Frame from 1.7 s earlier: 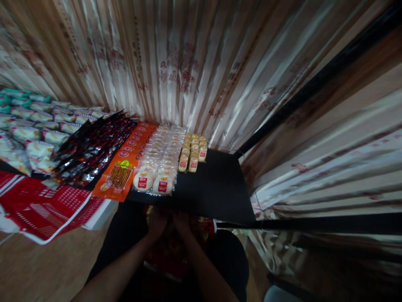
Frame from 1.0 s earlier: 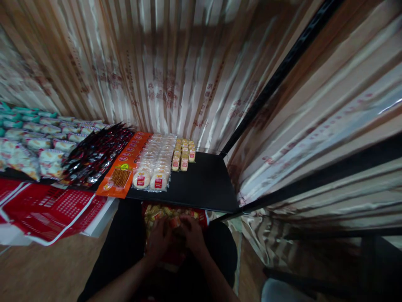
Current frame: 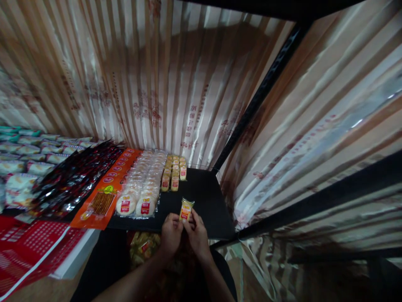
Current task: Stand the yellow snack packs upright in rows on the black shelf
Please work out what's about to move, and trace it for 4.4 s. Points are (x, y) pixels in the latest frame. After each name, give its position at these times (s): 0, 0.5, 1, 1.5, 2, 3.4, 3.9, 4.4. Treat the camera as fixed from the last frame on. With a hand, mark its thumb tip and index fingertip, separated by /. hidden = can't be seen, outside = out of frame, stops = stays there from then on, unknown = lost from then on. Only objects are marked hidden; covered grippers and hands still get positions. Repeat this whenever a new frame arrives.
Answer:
yellow snack pack with red label: (186, 210) (188, 191) (186, 179) (183, 178) stops
left hand: (182, 220)/(181, 222) (184, 203)/(186, 196) (186, 188)/(188, 185) (185, 187)/(186, 182) (185, 197)/(187, 192) (167, 263)/(171, 257) (162, 258)/(164, 248) (163, 250)/(163, 241)
right hand: (186, 218)/(188, 208) (190, 196)/(191, 189) (187, 183)/(188, 177) (185, 182)/(183, 175) (188, 192)/(188, 183) unknown

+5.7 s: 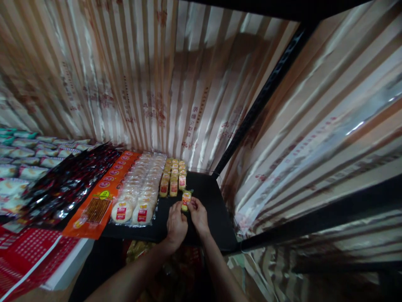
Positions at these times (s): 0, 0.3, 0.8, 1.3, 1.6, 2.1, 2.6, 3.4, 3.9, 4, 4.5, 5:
yellow snack pack with red label: (186, 200) (186, 190) (183, 186) stops
left hand: (181, 217)/(184, 202) (181, 211)/(186, 196) (179, 209)/(184, 194) (178, 210)/(181, 194) (178, 210)/(181, 193) (178, 210)/(181, 193) (177, 219)/(182, 205) (147, 273)/(152, 265) (150, 267)/(155, 256) (151, 267)/(156, 257) (149, 269)/(153, 255) (155, 270)/(158, 257)
right hand: (188, 202)/(188, 200) (188, 193)/(188, 191) (185, 190)/(186, 186) (184, 190)/(185, 184) (183, 189)/(185, 183) (183, 191)/(185, 184) (186, 201)/(187, 194) (161, 267)/(157, 256) (157, 265)/(157, 255) (158, 264)/(159, 252) (160, 264)/(158, 251) (164, 264)/(162, 255)

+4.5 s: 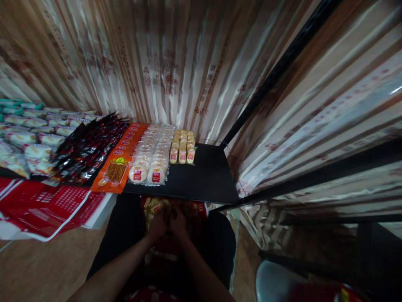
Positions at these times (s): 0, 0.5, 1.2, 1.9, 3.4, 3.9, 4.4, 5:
yellow snack pack with red label: hidden (173, 209) (180, 207) (204, 171) (198, 139) stops
left hand: (166, 217)/(167, 208) (171, 216)/(173, 208) (181, 204)/(181, 202) (199, 170)/(200, 164) (206, 145)/(203, 143) unknown
right hand: (174, 214)/(171, 206) (178, 213)/(176, 207) (184, 213)/(180, 196) (206, 172)/(203, 169) (194, 150)/(191, 140) (194, 151)/(192, 145) (206, 164)/(203, 159) (190, 206)/(183, 202)

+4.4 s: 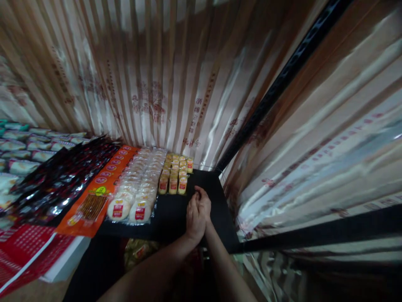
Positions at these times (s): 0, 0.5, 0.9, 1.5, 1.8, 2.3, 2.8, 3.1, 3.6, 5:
yellow snack pack with red label: hidden hidden hidden hidden hidden (168, 257) (187, 232) (197, 215) (200, 183) (191, 171)
left hand: (200, 204)/(198, 193) (178, 283)/(178, 256) (147, 261)/(149, 249) (136, 249)/(141, 240) (143, 253)/(148, 245) (160, 269)/(163, 255) (183, 237)/(185, 227) (193, 222)/(192, 210) (201, 198)/(200, 190) unknown
right hand: (198, 195)/(195, 188) (177, 254)/(169, 247) (158, 256)/(151, 247) unknown

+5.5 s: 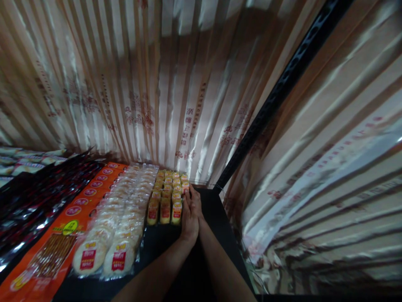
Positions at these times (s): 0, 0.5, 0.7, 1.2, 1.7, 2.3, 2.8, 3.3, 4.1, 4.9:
yellow snack pack with red label: hidden hidden hidden hidden hidden hidden outside (184, 281) (192, 204) (186, 195)

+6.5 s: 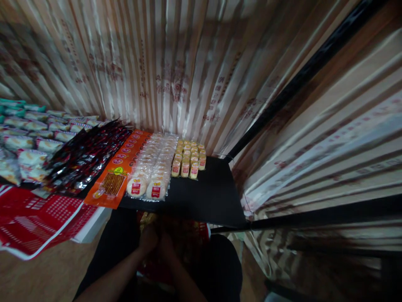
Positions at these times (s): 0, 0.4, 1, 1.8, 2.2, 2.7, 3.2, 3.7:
yellow snack pack with red label: hidden hidden (183, 228) (213, 187) (210, 166) (205, 166) stops
right hand: (158, 233)/(156, 223) (164, 234)/(165, 221) (184, 235)/(184, 227) (214, 191)/(216, 186) (211, 172)/(213, 168) (207, 169)/(206, 166) (208, 174)/(209, 169) (178, 229)/(173, 224)

